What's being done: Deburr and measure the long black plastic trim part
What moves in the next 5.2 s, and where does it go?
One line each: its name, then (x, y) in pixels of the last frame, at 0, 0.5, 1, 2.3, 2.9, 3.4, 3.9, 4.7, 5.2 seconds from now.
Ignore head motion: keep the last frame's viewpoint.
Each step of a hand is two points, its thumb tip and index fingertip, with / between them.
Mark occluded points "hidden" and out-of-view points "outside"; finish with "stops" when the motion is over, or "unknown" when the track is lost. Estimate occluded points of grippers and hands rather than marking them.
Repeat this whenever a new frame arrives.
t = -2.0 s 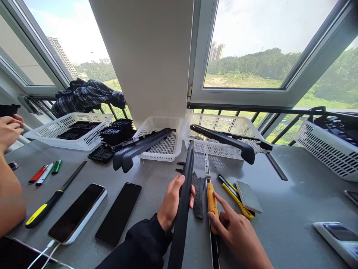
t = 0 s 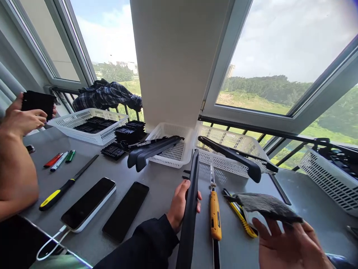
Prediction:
long black plastic trim part: (191, 205) (191, 200) (196, 194) (211, 212) (189, 194) (183, 205) (177, 203) (182, 197) (184, 197)
dark gray cloth: (267, 207) hidden hidden (213, 157) (192, 200) (196, 220) (200, 241) (202, 234) (202, 234)
yellow rotary deburring tool: (215, 213) (215, 213) (215, 213) (215, 213) (215, 213) (215, 213) (215, 213) (229, 219) (234, 224)
left hand: (192, 178)/(194, 191) (192, 179)/(193, 189) (192, 182)/(201, 175) (215, 207)/(212, 190) (178, 173)/(190, 175) (188, 177)/(185, 178) (181, 170)/(179, 173) (187, 175)/(185, 178) (188, 176)/(187, 179)

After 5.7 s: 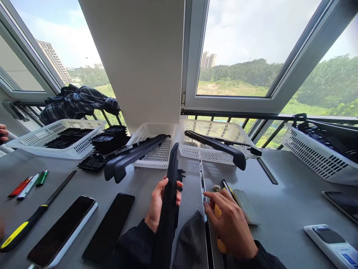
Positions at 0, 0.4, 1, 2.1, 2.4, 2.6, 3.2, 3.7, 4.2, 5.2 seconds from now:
long black plastic trim part: (169, 203) (168, 202) (169, 206) (185, 204) (185, 203) (186, 205) (196, 201) (212, 207) (207, 207) (207, 212)
black caliper: (180, 187) (182, 197) (186, 213) (191, 190) (187, 192) (186, 191) (194, 197) (196, 197) (198, 199) (203, 203)
left hand: (171, 178)/(173, 183) (168, 174)/(172, 178) (166, 173)/(178, 177) (167, 182)/(179, 188) (170, 185)/(179, 192) (171, 186)/(181, 191) (174, 193)/(181, 185) (190, 200)/(199, 194) (182, 192)/(198, 194) (190, 201)/(194, 189)
right hand: (204, 201)/(201, 196) (183, 224)/(181, 229) (192, 220)/(194, 224) (198, 204)/(200, 216) (196, 206)/(198, 219) (196, 207)/(197, 219) (215, 208)/(205, 192) (210, 204)/(203, 191) (207, 202)/(209, 204) (208, 207)/(231, 219)

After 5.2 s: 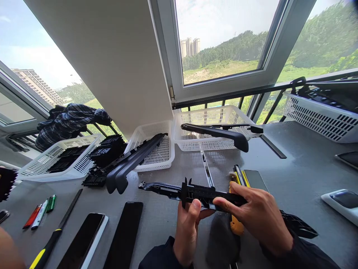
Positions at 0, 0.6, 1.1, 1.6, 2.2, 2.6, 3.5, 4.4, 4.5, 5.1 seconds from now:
long black plastic trim part: (215, 204) (208, 210) (183, 193) (181, 191) (182, 191) (181, 190) (180, 190) (181, 191) (181, 191) (174, 196)
black caliper: (209, 196) (204, 204) (222, 190) (226, 189) (224, 190) (225, 187) (220, 175) (221, 193) (221, 193) (218, 198)
left hand: (195, 198)/(198, 183) (213, 213)/(218, 209) (185, 190)/(190, 187) (178, 185)/(184, 183) (177, 184)/(184, 183) (178, 184)/(184, 183) (179, 185)/(187, 184) (177, 184)/(184, 183) (180, 184)/(186, 184) (211, 204)/(207, 190)
right hand: (215, 199)/(241, 206) (211, 202)/(238, 213) (228, 193)/(253, 202) (230, 191)/(251, 198) (228, 191)/(241, 195) (228, 190)/(248, 200) (235, 182)/(230, 180) (227, 197)/(229, 191) (227, 197)/(228, 191) (223, 199)/(231, 202)

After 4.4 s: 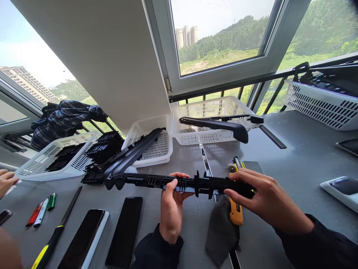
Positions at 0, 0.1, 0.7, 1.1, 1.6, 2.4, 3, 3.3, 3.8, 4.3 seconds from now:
long black plastic trim part: (179, 185) (179, 185) (173, 190) (169, 192) (172, 188) stops
black caliper: (219, 185) (220, 185) (216, 190) (215, 192) stops
left hand: (175, 178)/(182, 177) (178, 178)/(184, 177) (210, 196)/(206, 182) (207, 199)/(201, 182) (207, 198)/(201, 184) (210, 199)/(201, 184) (208, 199)/(200, 182) (208, 198)/(202, 182) stops
right hand: (226, 188)/(228, 182) (225, 189)/(227, 183) (221, 190)/(230, 194) (219, 193)/(228, 196) (220, 194)/(228, 195) (220, 195)/(227, 195) stops

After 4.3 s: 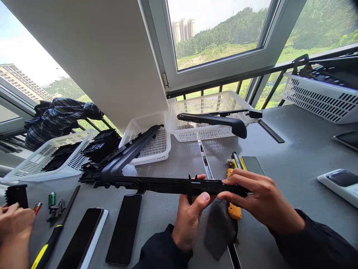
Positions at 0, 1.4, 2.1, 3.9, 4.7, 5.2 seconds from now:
long black plastic trim part: (171, 185) (172, 183) (172, 184) (188, 193) (210, 122) (210, 122)
black caliper: (213, 188) (213, 187) (213, 187) (208, 198) stops
left hand: (206, 193)/(202, 177) (197, 187)/(203, 177) (206, 192)/(202, 178) unknown
right hand: (220, 193)/(224, 189) (219, 193)/(222, 189) (218, 190)/(213, 182) (216, 198)/(208, 219) (276, 149)/(248, 138) (253, 159)/(227, 161)

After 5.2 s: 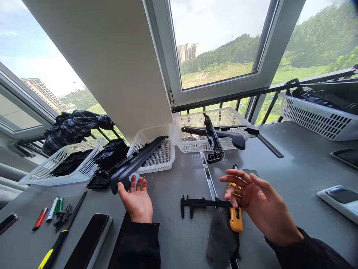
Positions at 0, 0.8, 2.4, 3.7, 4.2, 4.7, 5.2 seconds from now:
long black plastic trim part: (140, 159) (167, 155) hidden (189, 174) (194, 183) (187, 184) (174, 180)
black caliper: (206, 204) (206, 204) (206, 204) (206, 204) (206, 204) (203, 193) (217, 169)
left hand: (119, 183)/(128, 180) (184, 181)/(181, 173) unknown
right hand: (250, 172)/(227, 172) (229, 187)/(215, 172) (238, 156)/(247, 140) (232, 174)/(235, 175) (226, 177)/(228, 178) (207, 197)/(202, 198) (232, 176)/(230, 181)

